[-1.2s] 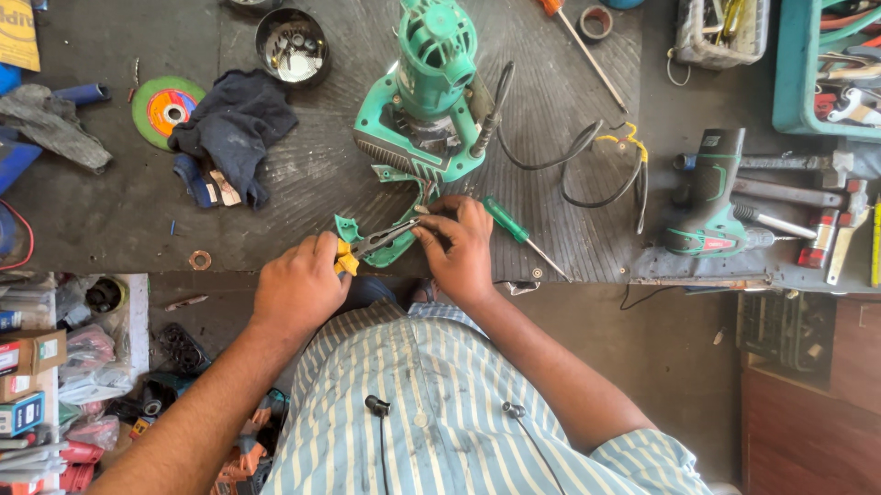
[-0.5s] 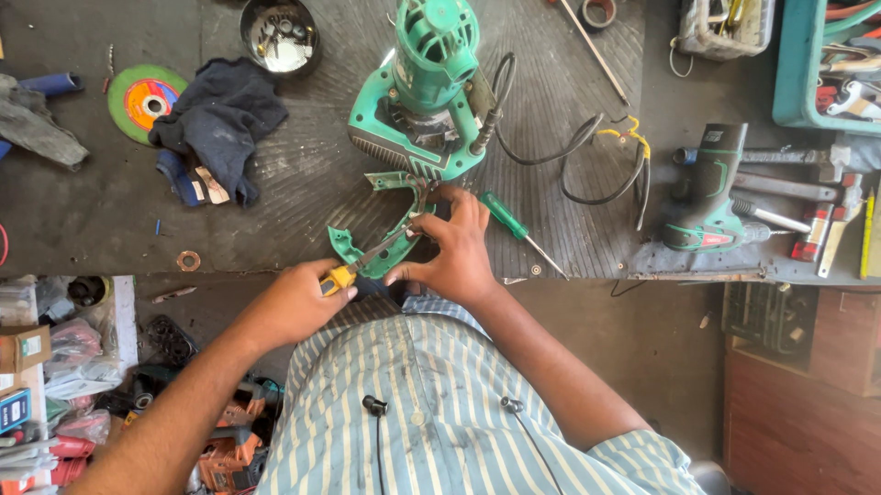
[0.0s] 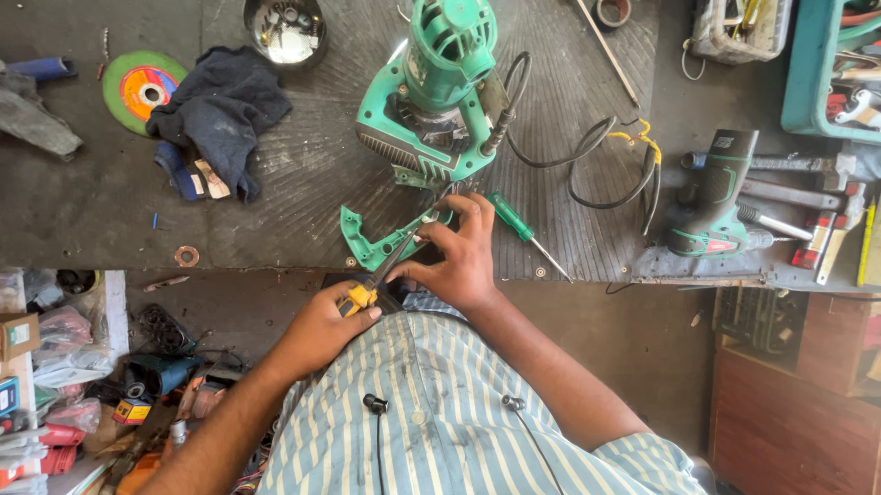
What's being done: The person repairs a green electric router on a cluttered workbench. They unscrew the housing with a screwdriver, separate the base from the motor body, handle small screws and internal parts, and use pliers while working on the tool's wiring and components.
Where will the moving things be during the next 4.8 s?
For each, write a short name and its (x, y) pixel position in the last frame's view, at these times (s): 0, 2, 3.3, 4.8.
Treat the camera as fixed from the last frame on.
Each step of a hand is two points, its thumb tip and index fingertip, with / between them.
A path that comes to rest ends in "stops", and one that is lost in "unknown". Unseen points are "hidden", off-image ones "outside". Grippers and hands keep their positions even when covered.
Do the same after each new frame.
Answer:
yellow-handled long-nose pliers: (368, 287) (282, 190) stops
green-handled screwdriver: (527, 235) (527, 235) (446, 222) hidden
green plastic handle cover: (385, 247) (362, 245) (345, 199) (338, 195)
left hand: (382, 309)/(377, 298) (347, 278)/(361, 225) (418, 234)/(415, 219) (421, 243)/(422, 220)
right hand: (391, 275)/(421, 236) outside (451, 214)/(437, 223) (439, 231)/(441, 248)

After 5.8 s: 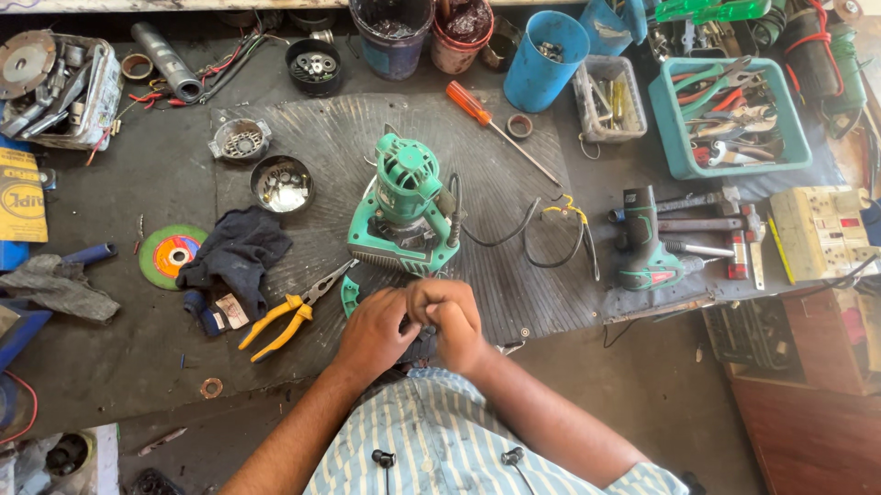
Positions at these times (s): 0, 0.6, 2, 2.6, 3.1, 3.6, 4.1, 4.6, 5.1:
green-handled screwdriver: hidden (437, 285) (442, 313) (437, 303) (447, 297) (489, 295) (447, 295) (429, 287) (421, 306)
left hand: (422, 319)/(416, 299) (423, 316)/(423, 286) (423, 324)/(418, 303) (423, 312)/(414, 299) (431, 317)/(423, 301) (430, 315)/(419, 303) (418, 306)/(418, 289) (410, 301)/(418, 287) (415, 315)/(420, 289)
right hand: (431, 307)/(430, 317) (457, 280)/(450, 284) (459, 305)/(437, 316) (411, 325)/(416, 302) (440, 315)/(440, 280) (512, 305)/(482, 302) (466, 285)/(444, 303) (438, 281)/(419, 291) (422, 288)/(422, 307)

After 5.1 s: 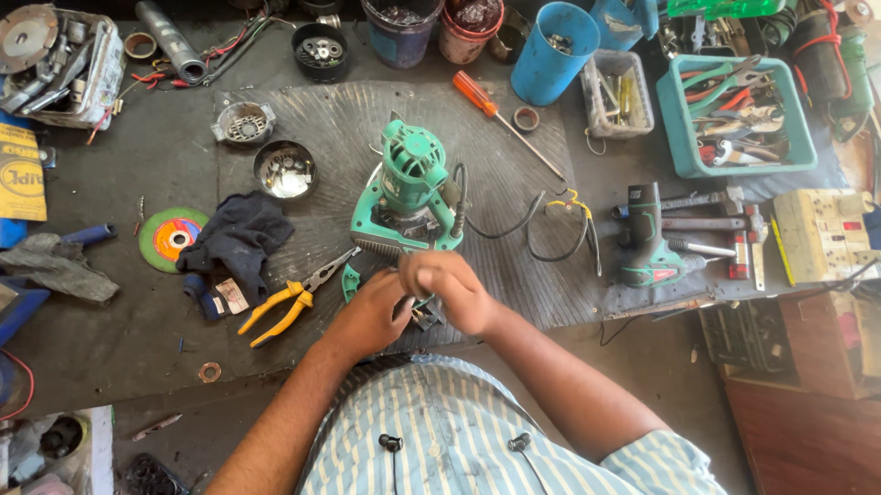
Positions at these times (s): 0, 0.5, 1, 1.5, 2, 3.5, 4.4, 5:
green-handled screwdriver: (424, 296) (421, 273) hidden hidden hidden (400, 289) (431, 286) (443, 279)
right hand: (425, 278)/(425, 297) (439, 281)/(430, 279) (433, 279)/(431, 289) (424, 276)/(428, 289) (425, 266)/(423, 259) (384, 286)/(410, 273) (448, 268)/(417, 290) (450, 253)/(451, 262)

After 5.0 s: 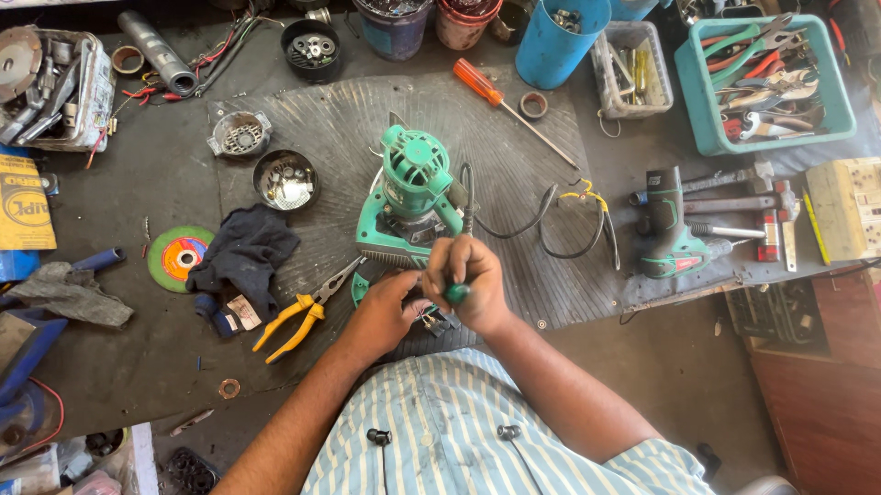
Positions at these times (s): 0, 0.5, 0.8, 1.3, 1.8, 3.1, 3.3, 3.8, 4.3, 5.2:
green-handled screwdriver: (454, 294) (424, 284) (480, 280) (496, 288) (495, 276) (501, 264) stops
black trigger switch with wires: (438, 323) (438, 323) (438, 323) (438, 323) (438, 323) (440, 325) (443, 328) (444, 329) (454, 326) (461, 316)
small black and white switch part: (414, 298) (420, 295) (424, 293) (305, 243) (279, 182) (291, 184) stops
left hand: (428, 304)/(426, 277) (422, 299)/(426, 282) (426, 300)/(433, 276) (317, 244)/(307, 226) (291, 189)/(281, 156) (414, 325)/(407, 312) (416, 323)/(411, 311) (408, 314)/(409, 306) (420, 321)/(419, 300) (378, 304)/(384, 295)
right hand: (460, 266)/(462, 272) (449, 287)/(416, 290) (536, 287)/(462, 277) (473, 314)/(489, 294) (463, 308)/(468, 288) (438, 342)/(448, 318) (438, 346)/(445, 322) (430, 348)/(431, 312) (434, 343)/(437, 314) (456, 310)/(450, 313)

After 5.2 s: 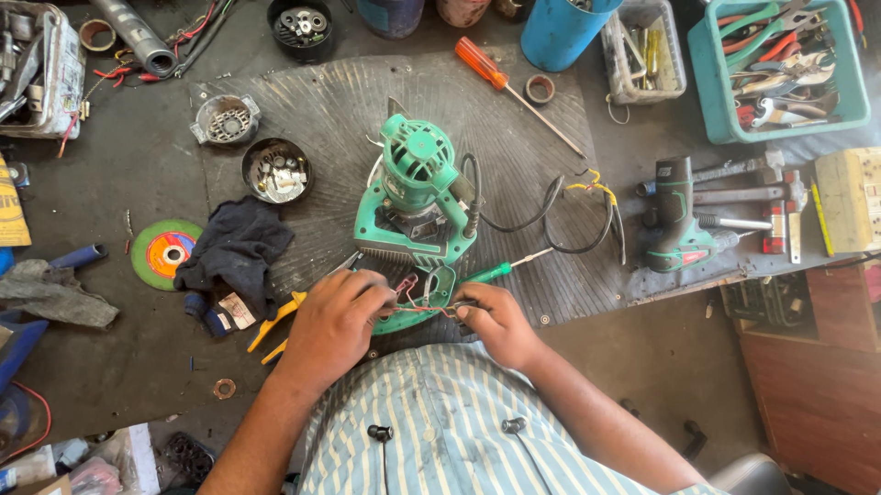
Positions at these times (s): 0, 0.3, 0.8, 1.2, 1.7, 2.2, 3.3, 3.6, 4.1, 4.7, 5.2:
yellow-handled long-nose pliers: (297, 304) (297, 304) (297, 304) (307, 301) (287, 345) (352, 339) (397, 324) (395, 327) (400, 325) stops
black trigger switch with wires: (464, 313) (471, 312) (445, 306) (448, 304) (466, 297) (465, 300) stops
short red wire piece: (407, 286) (407, 286) (391, 302) (394, 290) (413, 278) (412, 282) (406, 280) stops
left hand: (380, 308)/(387, 299) (415, 335)/(409, 324) (362, 298)/(354, 281) (305, 347)/(276, 301) (318, 358)/(321, 348) (355, 352)/(339, 329) (407, 336)/(382, 323) (409, 333)/(389, 323) (401, 346)/(392, 321) (391, 342)/(384, 306) (395, 342)/(385, 302)
right hand: (460, 311)/(453, 313) (466, 337)/(461, 303) (438, 321)/(435, 307) (437, 313)/(434, 298) (450, 303)/(446, 291) (439, 305)/(444, 291) (435, 309)/(472, 291) (434, 313)/(466, 294) (435, 313)/(465, 294) (434, 315)/(475, 297) (434, 318)/(471, 300)

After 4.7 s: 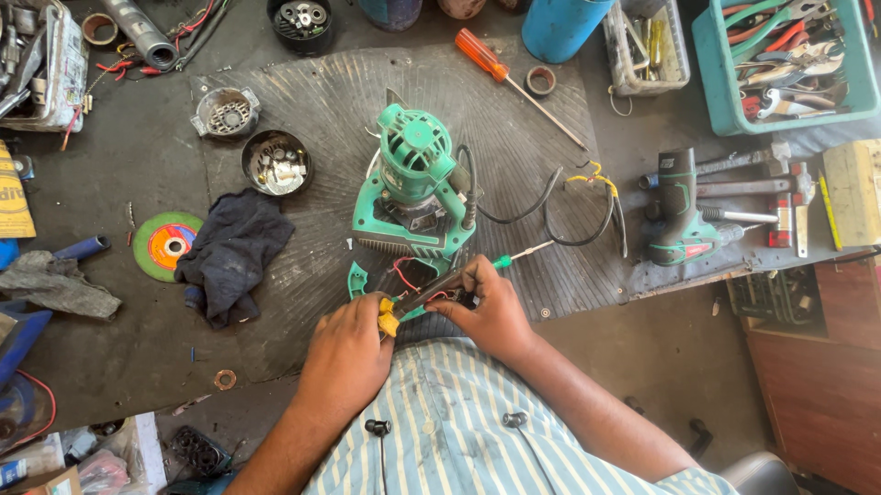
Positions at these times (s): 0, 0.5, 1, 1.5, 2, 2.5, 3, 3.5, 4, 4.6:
yellow-handled long-nose pliers: (394, 312) (398, 311) (396, 313) (297, 289) (376, 318) (367, 315) (315, 309) (204, 301) (242, 304) (255, 320)
black trigger switch with wires: (464, 296) (464, 298) (464, 298) (464, 298) (470, 306) (467, 325) (441, 324) (440, 326) (440, 337) (542, 302)
short red wire piece: (402, 272) (404, 273) (404, 276) (246, 236) (289, 276) stops
left hand: (389, 333)/(381, 298) (392, 334)/(382, 293) (403, 322)/(389, 301) (314, 291)/(350, 293) (404, 340)/(392, 316) (402, 328)/(387, 318) (332, 319)/(316, 301) (220, 311)/(202, 287) (250, 325)/(236, 287) (256, 341)/(248, 307)
right hand: (431, 306)/(473, 288) (431, 310)/(468, 292) (430, 306)/(471, 290) (441, 309)/(443, 290) (450, 320)/(449, 291) (446, 340)/(452, 312) (436, 345)/(432, 331) (424, 354)/(422, 327) (415, 355)/(456, 320) (516, 312)/(553, 297)

